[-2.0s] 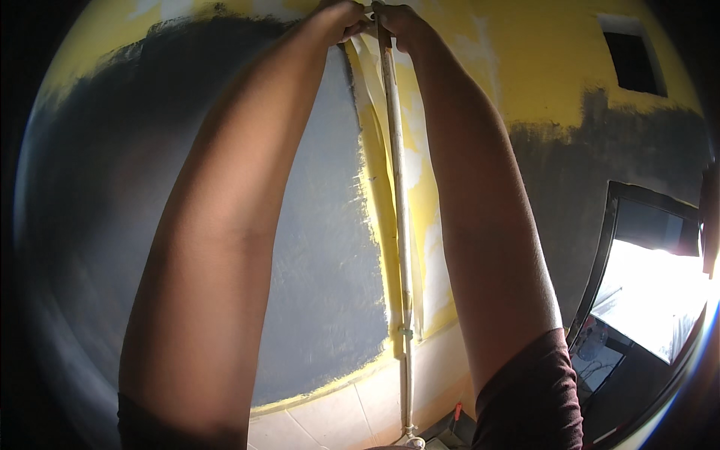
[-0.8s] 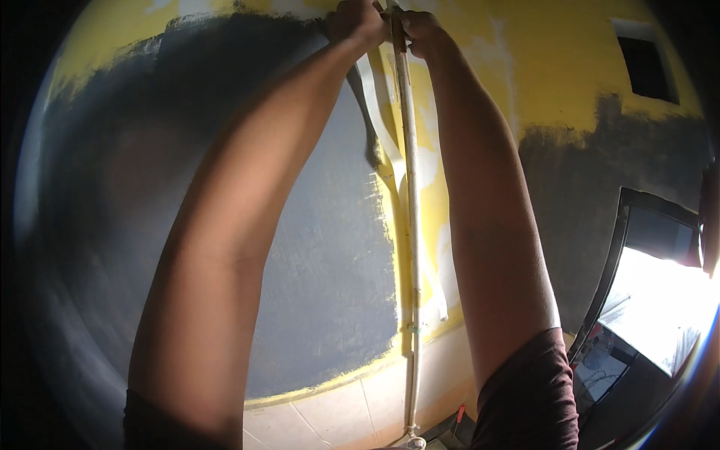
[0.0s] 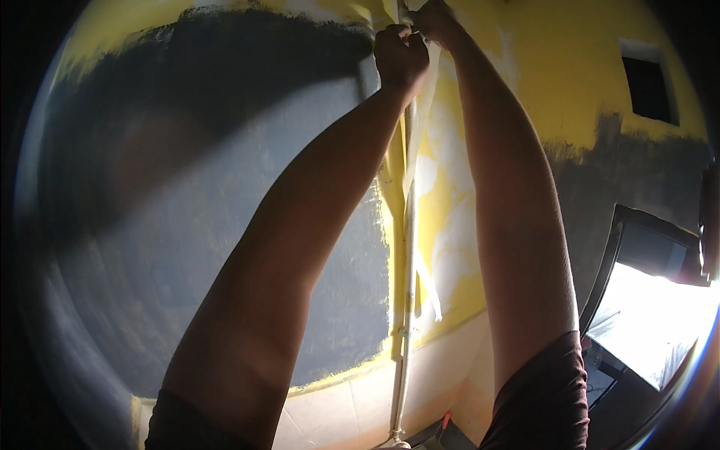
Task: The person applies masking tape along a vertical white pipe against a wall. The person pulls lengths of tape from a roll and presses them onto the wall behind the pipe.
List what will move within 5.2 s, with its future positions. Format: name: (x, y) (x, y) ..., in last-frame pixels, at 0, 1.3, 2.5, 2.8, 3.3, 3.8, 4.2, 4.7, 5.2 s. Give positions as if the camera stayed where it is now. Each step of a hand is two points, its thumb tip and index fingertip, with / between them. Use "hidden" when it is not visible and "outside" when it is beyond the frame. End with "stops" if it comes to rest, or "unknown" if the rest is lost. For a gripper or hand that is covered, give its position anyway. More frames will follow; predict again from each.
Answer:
long strip of cream masking tape: (412, 157) (396, 157) (403, 159) (395, 154) (397, 160) (413, 153) (408, 138) (414, 141) (402, 147)
left hand: (411, 32)/(412, 27) (402, 26)/(402, 28) (401, 27)/(399, 29) (390, 8)/(389, 15) (402, 20)/(393, 24) (425, 22)/(426, 32) (393, 12)/(402, 20) (399, 20)/(409, 24) (398, 23)/(408, 19)
right hand: (401, 15)/(421, 21) (420, 27)/(427, 25) (395, 51)/(412, 56) (393, 52)/(411, 58) (389, 51)/(407, 63) (425, 26)/(412, 30) (423, 27)/(419, 29) (407, 38)/(411, 40) (408, 34)/(409, 39)

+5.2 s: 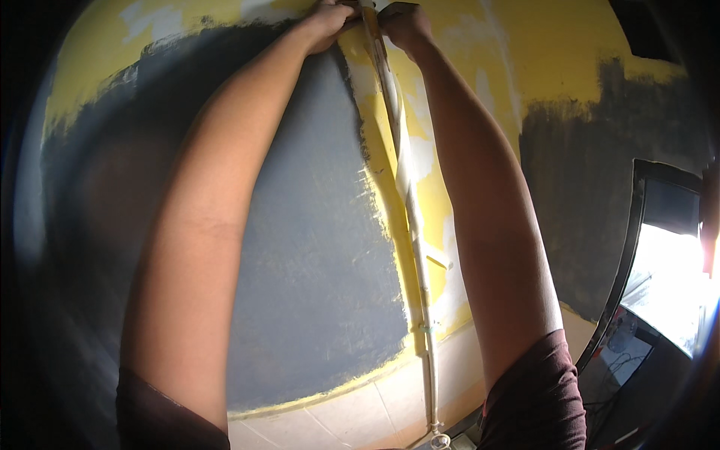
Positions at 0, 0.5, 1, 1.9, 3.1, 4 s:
long strip of cream masking tape: (399, 129) (408, 123) (396, 125) (420, 123) (400, 125) (406, 126)
left hand: (363, 2)/outside (367, 2)/outside (363, 2)/outside (366, 4)/outside (345, 7)/outside (427, 38)/(399, 31)
right hand: (380, 11)/(383, 17) (382, 14)/(387, 19) (387, 26)/(385, 28) (385, 19)/(394, 22) (374, 65)/(386, 58) outside/(427, 13)

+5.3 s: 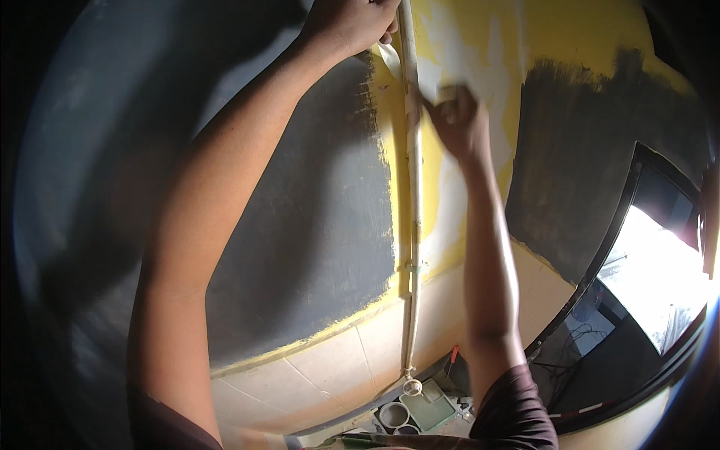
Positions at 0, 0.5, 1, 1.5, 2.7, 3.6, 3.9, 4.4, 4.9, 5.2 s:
long strip of cream masking tape: (390, 58) (391, 45) (387, 76) (394, 111) (393, 84) (397, 93) (380, 68) (162, 42) (412, 42) (389, 47)
left hand: outside outside outside (403, 16)/(380, 64) (483, 212)/(494, 182) (392, 49)/(372, 23) (377, 20)/(363, 9) outside outside outside
right hand: (414, 100)/(442, 97) (409, 190)/(421, 194) (408, 189)/(421, 196) (413, 189)/(422, 191) (404, 190)/(415, 177) (405, 187)/(416, 185) (409, 190)/(417, 191) (402, 189)/(416, 194) (418, 190)/(429, 192) (406, 191)/(420, 198)

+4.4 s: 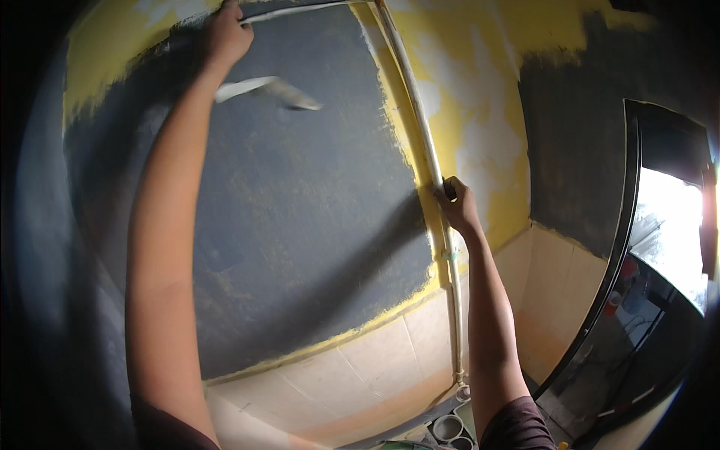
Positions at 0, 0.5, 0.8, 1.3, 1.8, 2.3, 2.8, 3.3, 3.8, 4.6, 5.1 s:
long strip of cream masking tape: (231, 89) (417, 71) (402, 79) (381, 62) (344, 88) (339, 98) (351, 80) (434, 71) (432, 77) (423, 85) (407, 91)
left hand: (245, 22)/(238, 11) (389, 7)/(375, 7) (374, 3)/outside outside (359, 0)/outside outside outside outside outside outside outside

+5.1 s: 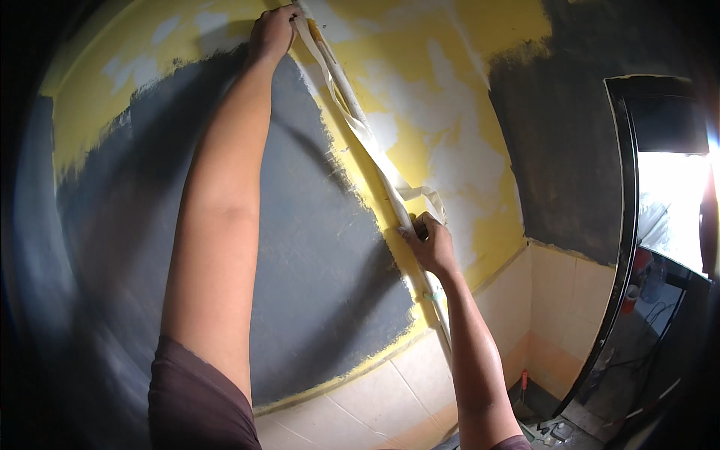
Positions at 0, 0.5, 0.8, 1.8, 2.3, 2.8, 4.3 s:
long strip of cream masking tape: (360, 127) (391, 116) (396, 123) (344, 116) (332, 129) (337, 130) (357, 140)
left hand: (290, 20)/(298, 13) (315, 10)/(308, 6) (320, 21)/(299, 25) (322, 21)/(317, 25) (304, 32)/(308, 32) (295, 26)/(289, 22) (373, 34)/(368, 29)

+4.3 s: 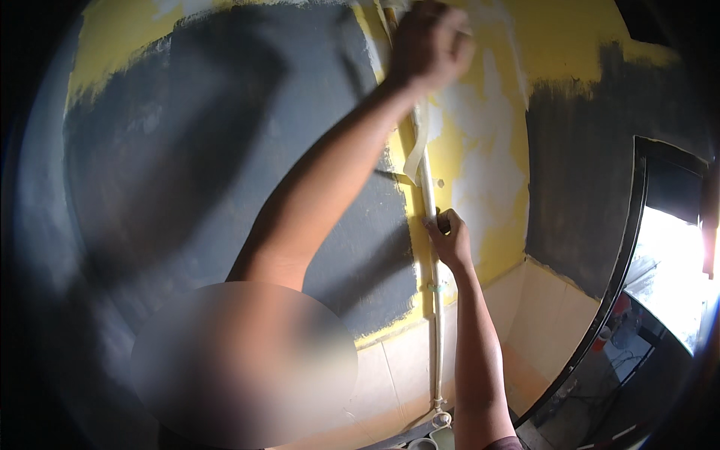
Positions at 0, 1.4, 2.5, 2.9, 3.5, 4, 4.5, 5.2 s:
long strip of cream masking tape: (421, 124) (478, 55) (518, 50) (466, 94) (461, 129) (448, 129) (422, 15) (416, 16)
left hand: (464, 32)/(461, 26) (427, 41)/(412, 23) (432, 44)/(409, 21) (427, 40)/(407, 17) (427, 46)/(412, 24) (426, 43)/(406, 17) (434, 49)/(419, 22) (429, 46)/(409, 21)
right hand: (425, 221)/(438, 229) outside (570, 93)/(571, 66) (419, 1)/outside (421, 10)/(419, 7) outside (405, 4)/(404, 8) (397, 2)/(417, 4)

